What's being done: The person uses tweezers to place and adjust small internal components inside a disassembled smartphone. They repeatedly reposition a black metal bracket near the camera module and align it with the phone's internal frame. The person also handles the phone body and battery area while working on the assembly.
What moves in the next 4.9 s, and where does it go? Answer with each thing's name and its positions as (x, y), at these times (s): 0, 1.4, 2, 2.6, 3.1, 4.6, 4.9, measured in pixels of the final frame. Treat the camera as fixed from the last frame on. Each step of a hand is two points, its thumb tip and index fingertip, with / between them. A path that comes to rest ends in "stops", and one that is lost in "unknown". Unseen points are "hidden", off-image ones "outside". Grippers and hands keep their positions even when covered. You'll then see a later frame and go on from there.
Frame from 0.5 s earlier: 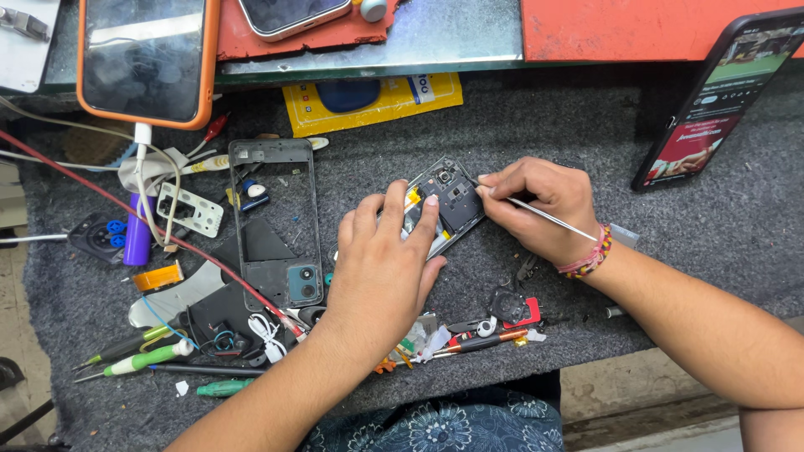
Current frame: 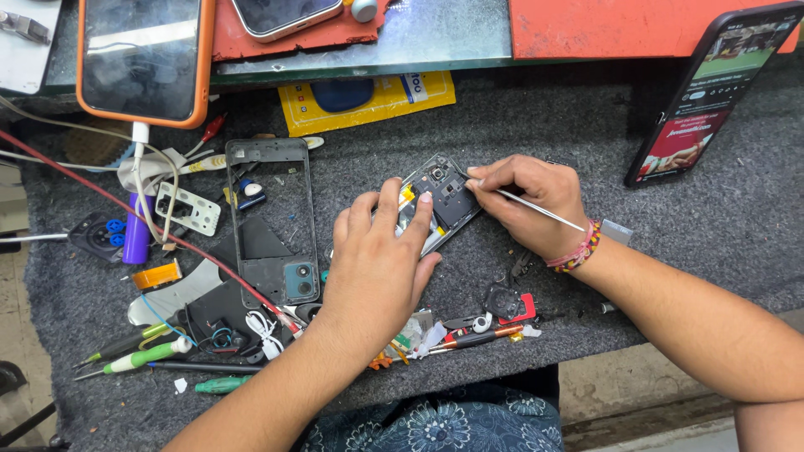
metal tweezers: (530, 205) (524, 215) (499, 222) (574, 198) (494, 227) (555, 221) (548, 212)
left hand: (434, 262)/(425, 198) (436, 264)/(427, 199) (437, 263)/(428, 200) (437, 264)/(428, 201) (440, 264)/(428, 203) (442, 276)/(432, 212) (442, 277)/(433, 211)
right hand: (474, 187)/(486, 187) (484, 177)/(479, 161) (471, 176)/(479, 171) (523, 141)/(519, 151) (467, 185)/(471, 177) (494, 203)/(508, 198) (487, 201)/(509, 205)

